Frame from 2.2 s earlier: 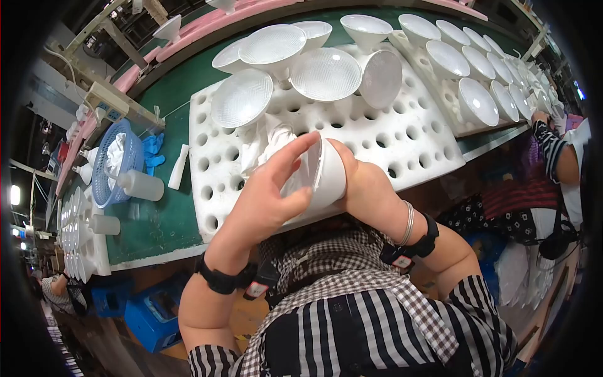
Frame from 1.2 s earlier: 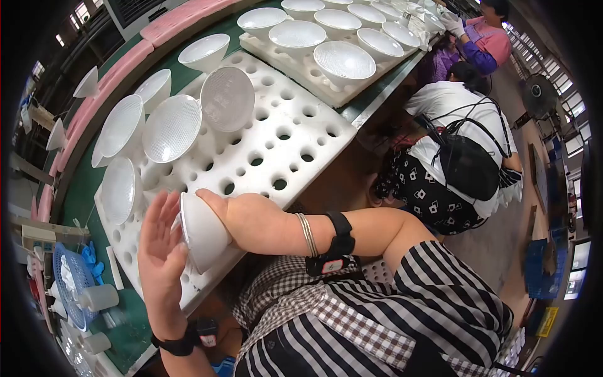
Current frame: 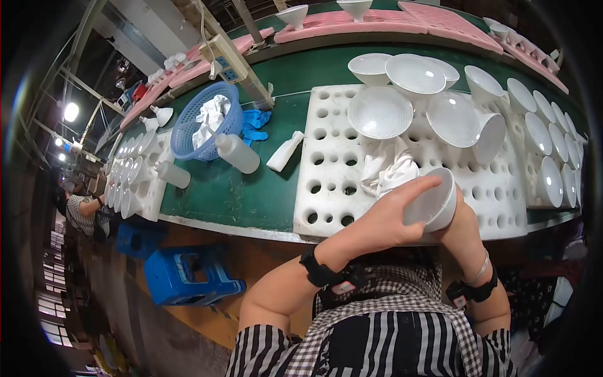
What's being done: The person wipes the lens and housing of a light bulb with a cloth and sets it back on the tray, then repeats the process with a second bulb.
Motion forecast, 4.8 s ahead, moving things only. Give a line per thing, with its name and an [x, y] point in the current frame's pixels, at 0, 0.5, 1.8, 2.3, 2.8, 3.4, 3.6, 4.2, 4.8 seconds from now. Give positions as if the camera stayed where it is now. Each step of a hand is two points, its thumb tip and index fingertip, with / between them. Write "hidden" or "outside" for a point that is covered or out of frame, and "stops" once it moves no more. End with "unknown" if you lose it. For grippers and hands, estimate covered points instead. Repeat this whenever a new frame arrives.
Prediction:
white cloth: [388, 167] [388, 167] [388, 167] [388, 167] [388, 167] [388, 167] [388, 167] [414, 156] [361, 198]
left hand: [418, 226]/[437, 178] [418, 224]/[439, 178] [441, 201]/[439, 148] [429, 219]/[421, 165] [416, 223]/[433, 171] [421, 223]/[435, 169] [400, 215]/[409, 170] [414, 169]/[420, 151] [352, 210]/[355, 206]

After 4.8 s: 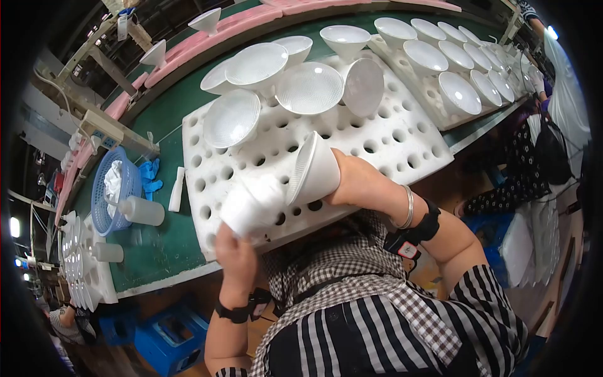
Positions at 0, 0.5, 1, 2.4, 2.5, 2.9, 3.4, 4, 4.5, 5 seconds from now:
white cone-shaped light bulb: [316, 171] [329, 195] [312, 189] [306, 192] [306, 192] [306, 195] [307, 189] [305, 186] [311, 187] [304, 191]
white cloth: [252, 205] [280, 158] [290, 145] [223, 189] stops
left hand: [241, 222]/[244, 217] [327, 185]/[320, 162] [304, 153]/[293, 141] [291, 191]/[289, 157] [291, 193]/[290, 157] [294, 200]/[289, 155] [286, 213]/[283, 160] [284, 223]/[282, 170] [305, 196]/[304, 153] [265, 174]/[269, 155]

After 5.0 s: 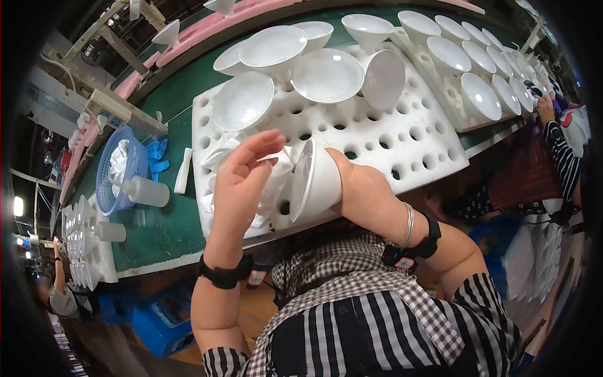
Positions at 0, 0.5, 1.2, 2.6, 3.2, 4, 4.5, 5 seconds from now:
white cone-shaped light bulb: [316, 182] [320, 180] [313, 187] [306, 182] [320, 163] [323, 169] [323, 175] [315, 173]
white cloth: [264, 184] [264, 184] [264, 184] [264, 184] [264, 184] [264, 184] [264, 184] [249, 172]
left hand: [276, 162]/[281, 142] [315, 187]/[310, 147] [302, 200]/[304, 160] [290, 185]/[283, 150] [295, 197]/[292, 162] [301, 188]/[305, 139] [310, 161]/[309, 131] [240, 184]/[233, 172]

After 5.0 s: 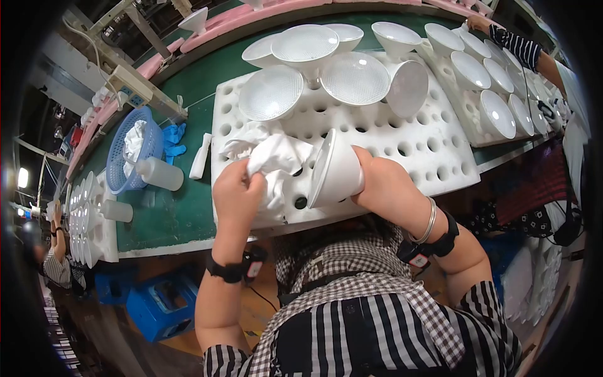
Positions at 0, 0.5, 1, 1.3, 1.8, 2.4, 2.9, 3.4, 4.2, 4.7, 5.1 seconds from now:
white cone-shaped light bulb: [336, 171] [327, 194] [348, 172] [340, 155] [341, 168] [342, 183] [341, 171] [332, 160] [341, 181] [334, 172] [354, 181]
white cloth: [271, 163] [306, 169] [289, 147] [286, 159] [298, 165] [288, 160] [281, 159] [286, 149] [316, 140] [259, 156] [342, 138]
left hand: [261, 174]/[255, 162] [315, 127]/[327, 128] [337, 155]/[336, 133] [337, 202]/[345, 189] [355, 189]/[374, 166] [331, 167]/[342, 142] [312, 189]/[316, 171] [324, 180]/[312, 143] [306, 167]/[297, 133] [264, 184]/[254, 165] [342, 164]/[329, 150]
right hand: [355, 188]/[351, 159] [352, 190]/[338, 158] [353, 177]/[351, 159] [350, 177]/[351, 168] [344, 184]/[340, 163] [346, 201]/[337, 166] [352, 196]/[350, 167] [347, 201]/[343, 163] [339, 205]/[337, 178] [357, 196]/[358, 200] [364, 194]/[364, 161]

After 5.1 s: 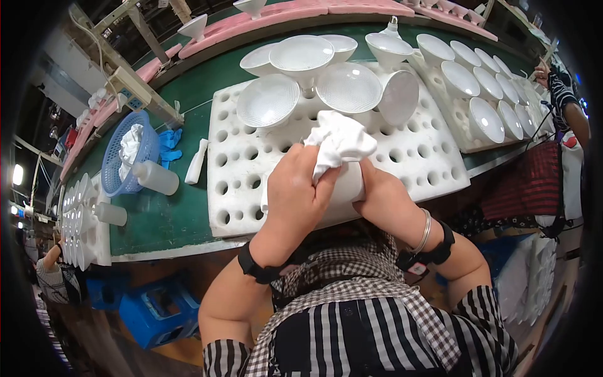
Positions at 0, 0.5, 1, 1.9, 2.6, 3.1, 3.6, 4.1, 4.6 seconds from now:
white cone-shaped light bulb: [347, 186] [352, 173] [346, 182] [344, 198] [340, 208] [339, 214] [334, 222] [334, 190] [329, 194]
white cloth: [336, 143] [262, 164] [262, 164] [262, 164] [262, 164] [262, 164] [262, 164] [273, 160] [299, 174]
left hand: [336, 168]/[324, 155] [313, 184]/[322, 160] [314, 196]/[320, 174] [330, 194]/[340, 157] [334, 198]/[340, 159] [331, 213]/[335, 163] [334, 201]/[334, 158] [267, 173]/[259, 153] [300, 156]/[306, 151]
right hand: [357, 198]/[356, 166] [370, 214]/[331, 214] [356, 219]/[348, 185] [353, 219]/[348, 175] [352, 229]/[354, 177] [353, 229]/[351, 179] [357, 226]/[345, 184] [361, 202]/[352, 161] [355, 196]/[338, 160]

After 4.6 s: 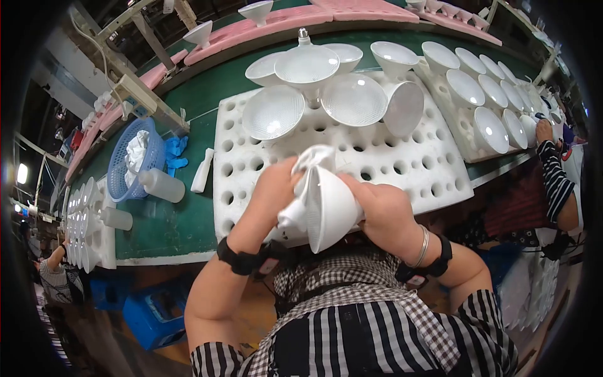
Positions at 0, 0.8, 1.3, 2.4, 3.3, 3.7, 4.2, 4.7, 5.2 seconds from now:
white cone-shaped light bulb: [333, 207] [355, 170] [348, 174] [375, 211] [378, 244] [361, 213] [334, 202] [323, 189] [343, 179]
white cloth: [303, 187] [261, 177] [309, 169] [300, 187] [369, 185] [296, 177] [277, 179] stops
left hand: [305, 169]/[311, 164] [253, 192]/[244, 165] [310, 177]/[307, 157] [281, 179]/[291, 169] [356, 232]/[377, 205] [293, 191]/[282, 167] [343, 243]/[304, 174] [286, 194]/[308, 172] [340, 214]/[332, 185]
right hand: [358, 209]/[342, 175] [360, 206]/[369, 206] [360, 214]/[366, 190] [370, 206]/[352, 176] [356, 215]/[344, 181] [356, 209]/[337, 186] [355, 198]/[351, 170] [341, 241]/[336, 209] [338, 221]/[333, 192]

